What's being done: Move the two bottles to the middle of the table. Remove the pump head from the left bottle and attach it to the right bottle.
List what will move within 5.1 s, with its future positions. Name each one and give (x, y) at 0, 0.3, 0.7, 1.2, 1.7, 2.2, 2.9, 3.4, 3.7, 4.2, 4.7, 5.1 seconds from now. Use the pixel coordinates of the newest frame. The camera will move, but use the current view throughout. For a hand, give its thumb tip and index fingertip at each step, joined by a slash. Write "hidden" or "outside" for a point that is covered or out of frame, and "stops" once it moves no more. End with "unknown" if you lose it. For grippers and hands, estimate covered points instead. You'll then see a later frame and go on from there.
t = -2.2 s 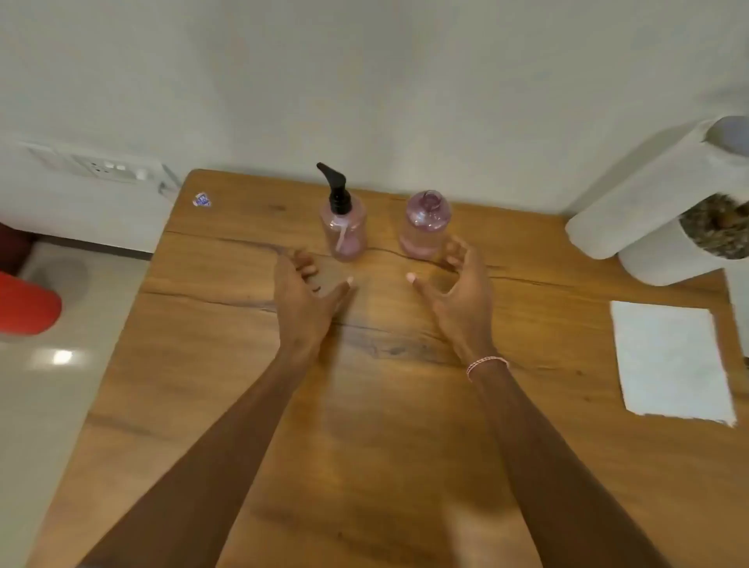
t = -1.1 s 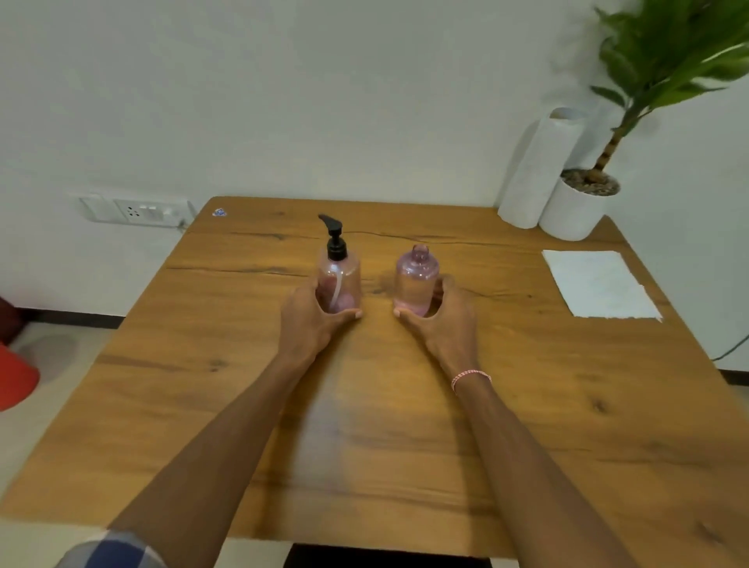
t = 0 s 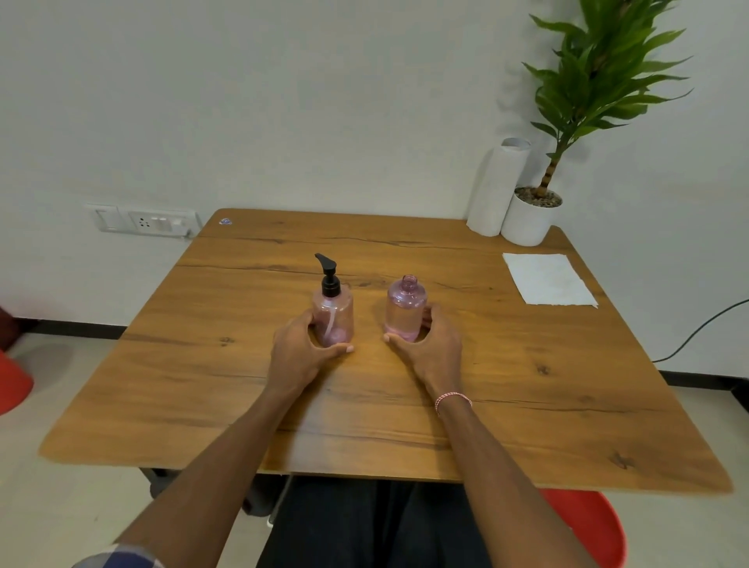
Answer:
left hand: (356, 347)/(325, 319) (357, 347)/(326, 319) (357, 346)/(328, 319) (338, 337)/(329, 303) (341, 339)/(325, 311) (346, 333)/(324, 302) stops
right hand: (382, 336)/(413, 313) (382, 337)/(414, 312) (378, 339)/(429, 295) (312, 296)/(338, 269) (312, 292)/(334, 278) (315, 290)/(331, 274) (306, 291)/(333, 260) (305, 293)/(326, 275) (324, 294)/(332, 280) (325, 293)/(328, 273) (324, 291)/(329, 264) (325, 287)/(332, 272)

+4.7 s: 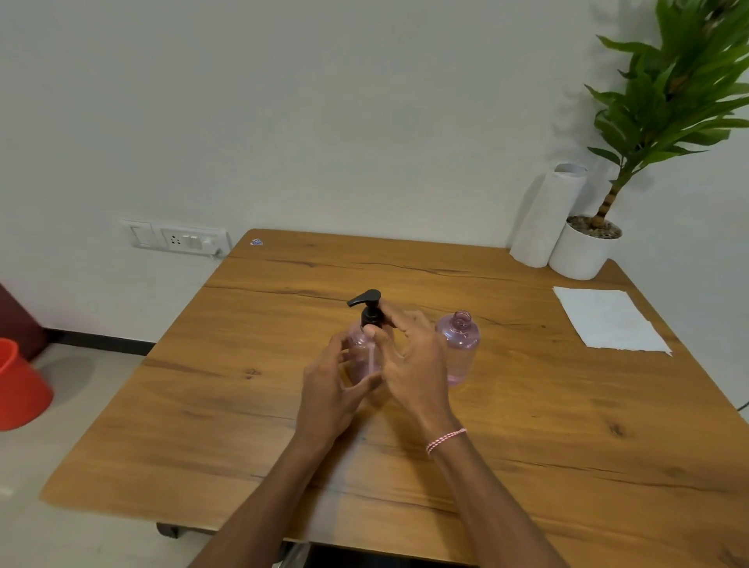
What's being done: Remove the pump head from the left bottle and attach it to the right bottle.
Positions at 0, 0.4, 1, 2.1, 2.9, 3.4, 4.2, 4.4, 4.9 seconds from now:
empty pink plastic bottle: (364, 354) (363, 355) (361, 353) (361, 356) (371, 352) (381, 353) stops
black pump head with tube: (372, 309) (373, 308) (373, 306) (373, 308) (404, 250) (508, 222) (540, 250) (491, 276) (462, 306)
left hand: (391, 371)/(361, 331) (386, 373)/(361, 332) (388, 370)/(362, 330) (387, 371)/(364, 333) (394, 380)/(353, 324) (439, 368)/(408, 343) (482, 348)/(456, 307) (475, 349)/(450, 309) (475, 355)/(446, 309)
right hand: (364, 326)/(371, 295) (366, 321)/(374, 305) (361, 323)/(375, 294) (367, 324)/(365, 313) (389, 268)/(393, 245) (487, 240)/(503, 207) (517, 262)/(535, 235) (473, 292)/(480, 280) (448, 321)/(463, 310)

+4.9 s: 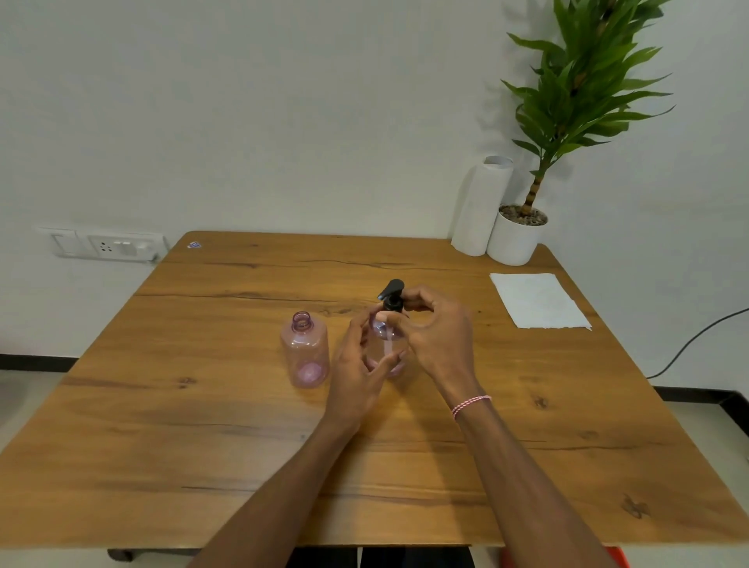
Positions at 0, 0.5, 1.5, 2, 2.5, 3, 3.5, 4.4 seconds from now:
left hand: (405, 344)/(378, 302) (405, 345)/(375, 303) (419, 350)/(376, 308) (408, 355)/(381, 309) (409, 358)/(384, 320) stops

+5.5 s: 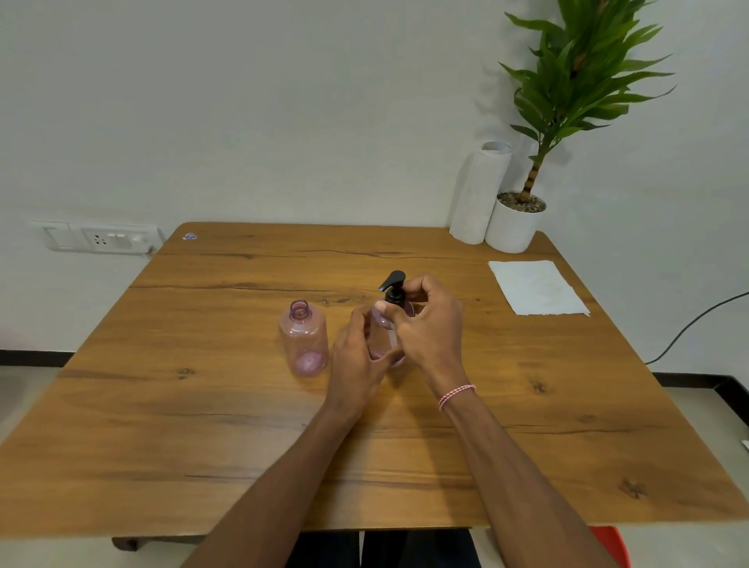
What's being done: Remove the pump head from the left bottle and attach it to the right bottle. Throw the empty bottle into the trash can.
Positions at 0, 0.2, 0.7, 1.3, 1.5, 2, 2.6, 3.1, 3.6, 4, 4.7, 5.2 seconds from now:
empty pink plastic bottle: (304, 338) (304, 338) (304, 338) (301, 337) (301, 337) (294, 336) (350, 376) (609, 427) outside outside (589, 558) (589, 558)
pink plastic bottle with liquid: (386, 333) (386, 333) (391, 334) (392, 332) (390, 330) (366, 302) stops
black pump head with tube: (396, 289) (397, 288) (395, 290) (396, 290) (394, 290) (367, 261) stops
left hand: (410, 348)/(382, 314) (410, 347)/(382, 312) (371, 393)/(342, 365) (320, 370)/(286, 330) (318, 372)/(292, 336) (312, 367)/(282, 334) (360, 415)/(343, 378) (566, 486)/(548, 413) (675, 531)/(714, 494) (693, 516)/(745, 502) (692, 518)/(745, 501) (693, 526)/(661, 467)
right hand: (380, 306)/(399, 298) (379, 305)/(399, 297) (371, 353)/(419, 297) (372, 361)/(400, 334) (371, 361)/(398, 335) (351, 331)/(376, 309) (340, 419)/(373, 355) (566, 448)/(616, 397) outside outside/(670, 560) (627, 549)/(653, 542) outside

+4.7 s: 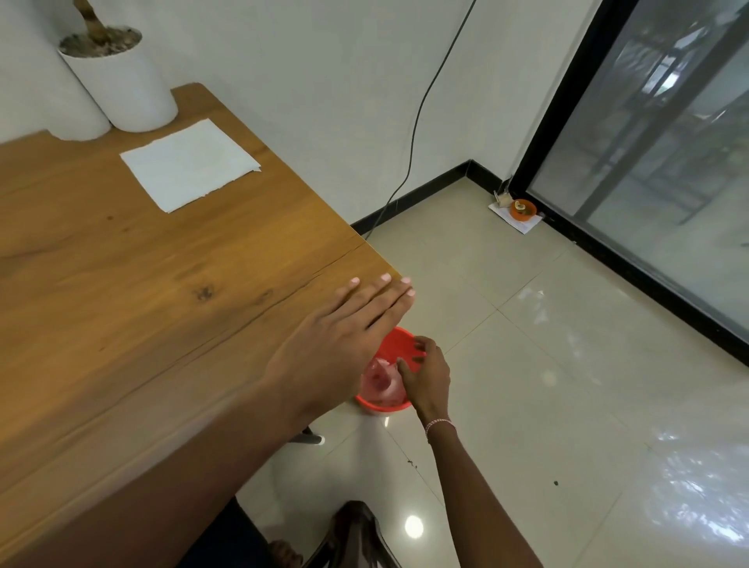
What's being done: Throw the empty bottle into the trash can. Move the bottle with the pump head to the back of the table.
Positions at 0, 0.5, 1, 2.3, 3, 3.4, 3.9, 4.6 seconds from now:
left hand: (361, 342)/(406, 292) (358, 352)/(339, 305) (13, 455)/(4, 398) outside outside outside outside outside
right hand: (396, 361)/(413, 341) (396, 287)/(396, 276) (53, 373)/(52, 348) outside outside outside outside outside

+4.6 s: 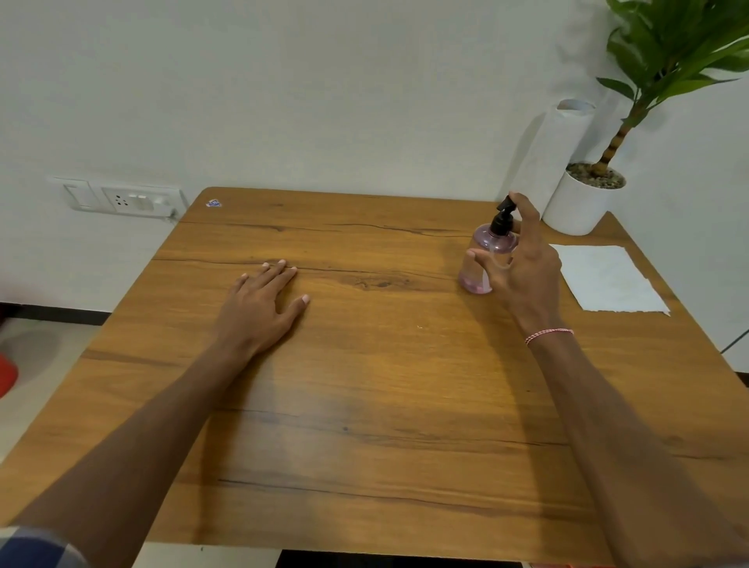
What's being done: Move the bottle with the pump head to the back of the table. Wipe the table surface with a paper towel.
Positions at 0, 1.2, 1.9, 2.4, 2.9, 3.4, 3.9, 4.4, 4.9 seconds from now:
pink plastic bottle with liquid: (486, 259) (485, 267) (487, 268) (479, 264) (436, 230) (410, 210) stops
black pump head with tube: (503, 217) (502, 227) (505, 223) (496, 219) (445, 185) (416, 164) stops
left hand: (304, 296)/(292, 267) (311, 298)/(309, 268) (312, 297)/(308, 268) (312, 296)/(302, 263) (306, 291)/(291, 261) (307, 291)/(290, 258) (306, 291)/(290, 261) (311, 297)/(298, 278) (364, 293)/(356, 287)
right hand: (469, 249)/(515, 196) (466, 258)/(510, 208) (467, 261)/(523, 204) (457, 270)/(502, 228) (421, 240)/(451, 200) (399, 220)/(424, 194) (412, 250)/(441, 206) (541, 304)/(540, 304) (592, 315)/(604, 307)

